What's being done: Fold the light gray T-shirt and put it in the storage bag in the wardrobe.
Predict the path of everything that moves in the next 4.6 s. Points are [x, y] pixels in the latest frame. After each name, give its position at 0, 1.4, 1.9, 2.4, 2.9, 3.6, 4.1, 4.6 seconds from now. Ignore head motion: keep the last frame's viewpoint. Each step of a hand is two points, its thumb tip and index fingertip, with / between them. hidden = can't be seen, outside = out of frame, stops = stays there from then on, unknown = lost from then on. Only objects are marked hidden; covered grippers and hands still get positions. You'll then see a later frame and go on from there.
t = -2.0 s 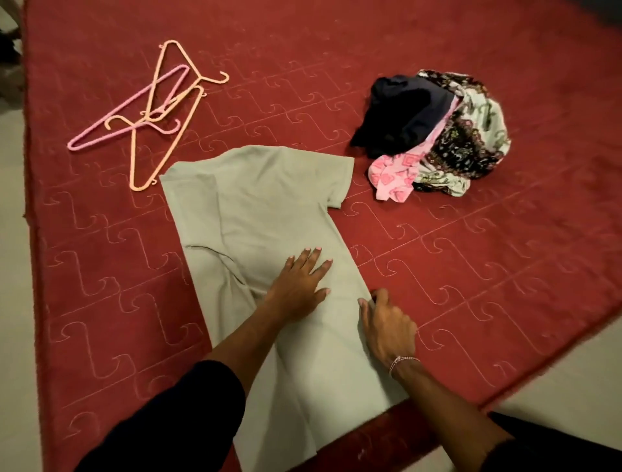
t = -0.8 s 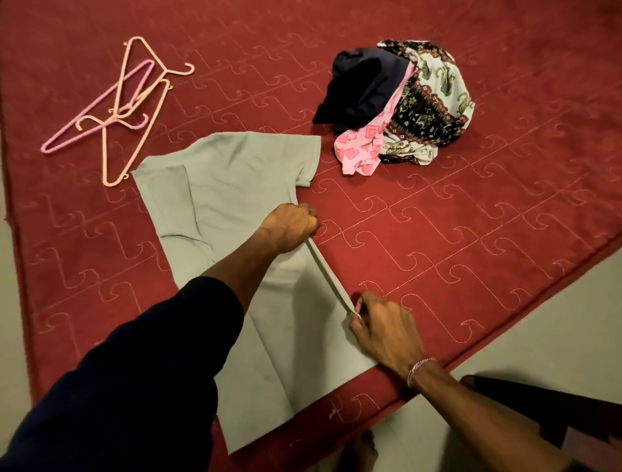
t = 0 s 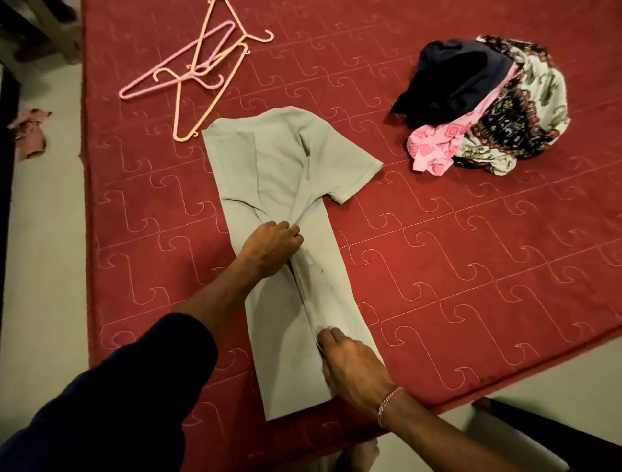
light gray T-shirt: [292, 258] [294, 235] [279, 212] [274, 212] [274, 204] [274, 195] stops
left hand: [283, 242]/[292, 241] [305, 164]/[301, 159] [278, 118]/[276, 126] [230, 136]/[230, 137] [294, 112]/[285, 120] [303, 108]/[285, 117] [291, 105]/[283, 104] [291, 101]/[272, 96]
right hand: [327, 357]/[321, 342] [336, 166]/[341, 170] [265, 148]/[264, 146] [281, 166]/[277, 145] [296, 146]/[292, 127] [288, 145]/[304, 154] [289, 146]/[306, 151] [294, 148]/[303, 138]

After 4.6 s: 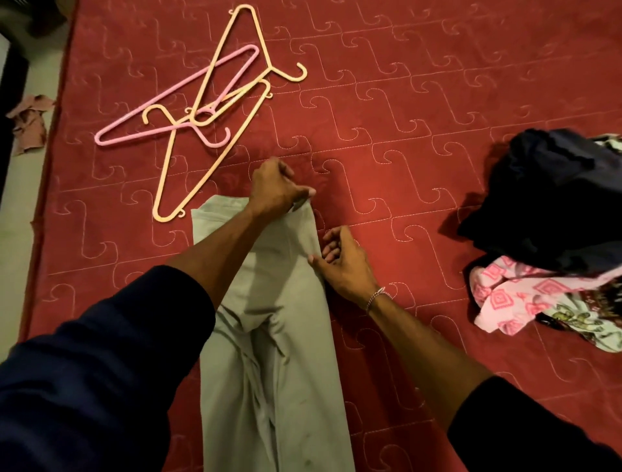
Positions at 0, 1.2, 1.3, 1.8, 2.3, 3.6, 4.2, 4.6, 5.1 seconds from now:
light gray T-shirt: [272, 333] [266, 354] [260, 359] [270, 352] [268, 352] [268, 358] [269, 357] [268, 360] [269, 383]
left hand: [314, 190]/[290, 176] [216, 249]/[209, 255] [227, 236]/[220, 245] [273, 253]/[268, 243] [256, 242]/[256, 248] [244, 246]/[238, 250] [274, 291]/[264, 255] [270, 288]/[273, 242] [247, 306]/[243, 276]
right hand: [309, 258]/[324, 242] [239, 266]/[265, 224] [218, 280]/[253, 239] [303, 250]/[304, 268] [268, 288]/[274, 272] [273, 280]/[269, 248] [292, 283]/[279, 256] [261, 314]/[287, 255] [263, 352]/[303, 292]

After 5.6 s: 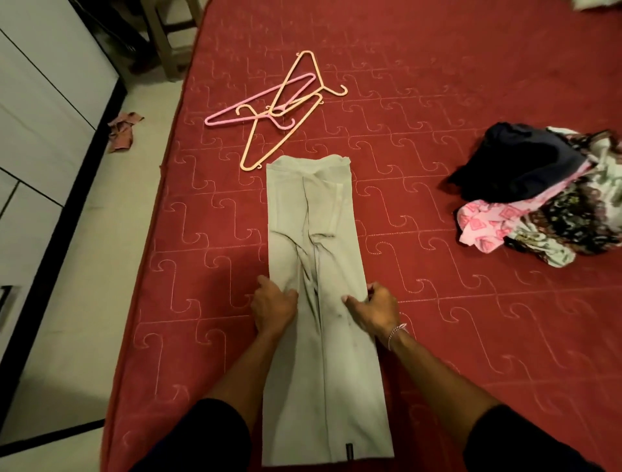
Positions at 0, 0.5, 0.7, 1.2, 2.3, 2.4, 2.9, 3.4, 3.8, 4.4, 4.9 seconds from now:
light gray T-shirt: [319, 287] [318, 305] [319, 305] [315, 270] [314, 261] [315, 264] [316, 296] [320, 319] [318, 318] [318, 312] [319, 310]
left hand: [291, 290]/[268, 285] [295, 438]/[291, 428] [288, 441]/[281, 430] [270, 303]/[278, 318] [276, 352]/[271, 339] [272, 350]/[271, 341] [267, 375]/[264, 379] [284, 391]/[274, 406] [270, 383]/[264, 400] [315, 388]/[304, 349] [277, 425]/[289, 385]
right hand: [343, 296]/[360, 297] [359, 422]/[362, 420] [371, 441]/[382, 422] [365, 300]/[360, 317] [361, 344]/[370, 342] [372, 349]/[375, 348] [380, 381]/[386, 386] [364, 383]/[380, 399] [379, 377]/[390, 385] [352, 379]/[369, 341] [392, 418]/[365, 376]

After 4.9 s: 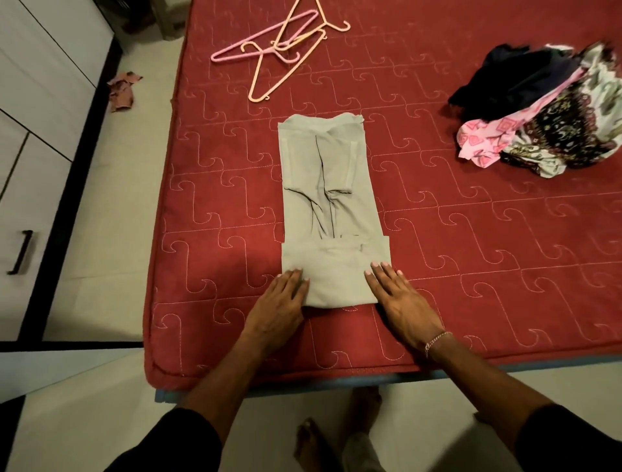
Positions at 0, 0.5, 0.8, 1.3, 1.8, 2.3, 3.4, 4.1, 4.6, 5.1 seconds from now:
light gray T-shirt: [329, 212] [328, 185] [330, 176] [329, 175] [329, 171] [328, 175] [329, 164] [328, 172] stops
left hand: [295, 311]/[304, 278] [282, 244]/[294, 242] [276, 188]/[284, 196] [282, 173]/[287, 179] [338, 216]/[321, 178] [281, 230]/[297, 200] [281, 140]/[281, 152] [325, 164]/[326, 146] [311, 160]/[292, 148] [292, 170]/[271, 177]
right hand: [396, 304]/[372, 267] [406, 257]/[393, 252] [389, 180]/[385, 185] [380, 172]/[377, 179] [353, 222]/[360, 191] [379, 229]/[361, 195] [373, 130]/[376, 146] [331, 160]/[333, 141] [337, 161]/[356, 142] [299, 180]/[314, 155]

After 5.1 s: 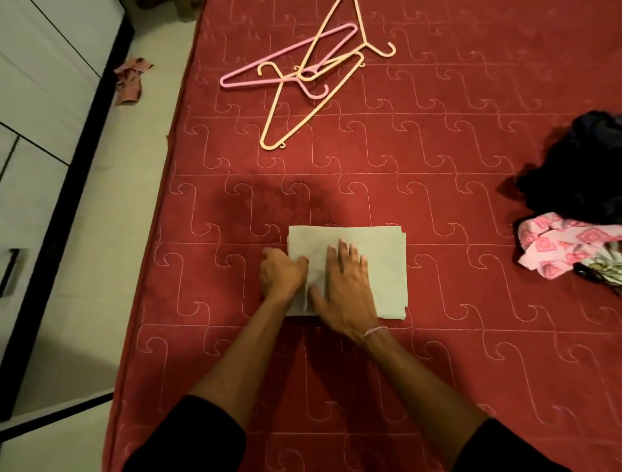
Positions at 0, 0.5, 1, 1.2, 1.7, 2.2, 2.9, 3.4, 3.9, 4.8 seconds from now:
light gray T-shirt: [347, 272] [356, 270] [358, 290] [359, 305] [357, 303] [357, 300] [357, 302] [302, 338] outside hidden
left hand: [302, 257]/[276, 258] [312, 242]/[322, 247] [300, 247]/[324, 263] [306, 267]/[306, 271] [305, 258]/[303, 256] [308, 249]/[307, 246] [309, 267]/[315, 285] [218, 295]/[237, 286] unknown
right hand: [310, 282]/[332, 244] [326, 251]/[335, 251] [407, 287]/[406, 285] [415, 294]/[411, 295] [421, 274]/[421, 272] [417, 273]/[425, 280] [411, 285]/[409, 302] [361, 324]/[346, 318] outside unknown

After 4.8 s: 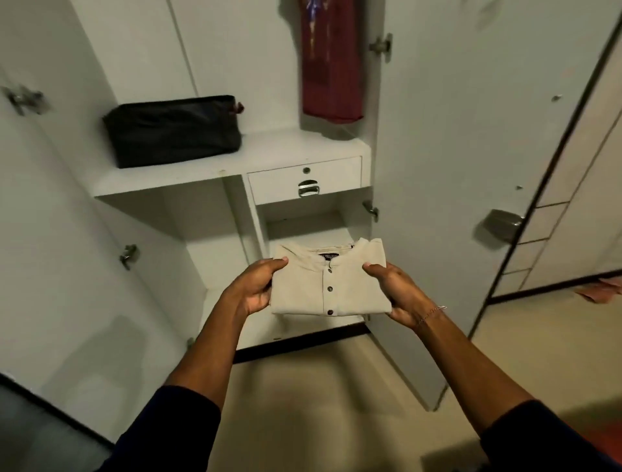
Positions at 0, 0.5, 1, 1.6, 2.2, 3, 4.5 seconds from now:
light gray T-shirt: [329, 279] [232, 185] [184, 111] [167, 123] [168, 150] [165, 150] [167, 144]
left hand: [287, 264]/[298, 267] [190, 176]/[197, 179] [148, 99]/[152, 104] [139, 114]/[142, 116] [141, 139]/[134, 139] [144, 143]/[141, 142] [155, 143]/[157, 143]
right hand: [365, 267]/[356, 263] [261, 171]/[256, 168] [209, 97]/[206, 94] [182, 113]/[182, 112] [184, 142]/[190, 143] [175, 140]/[182, 137] [180, 138]/[182, 135]

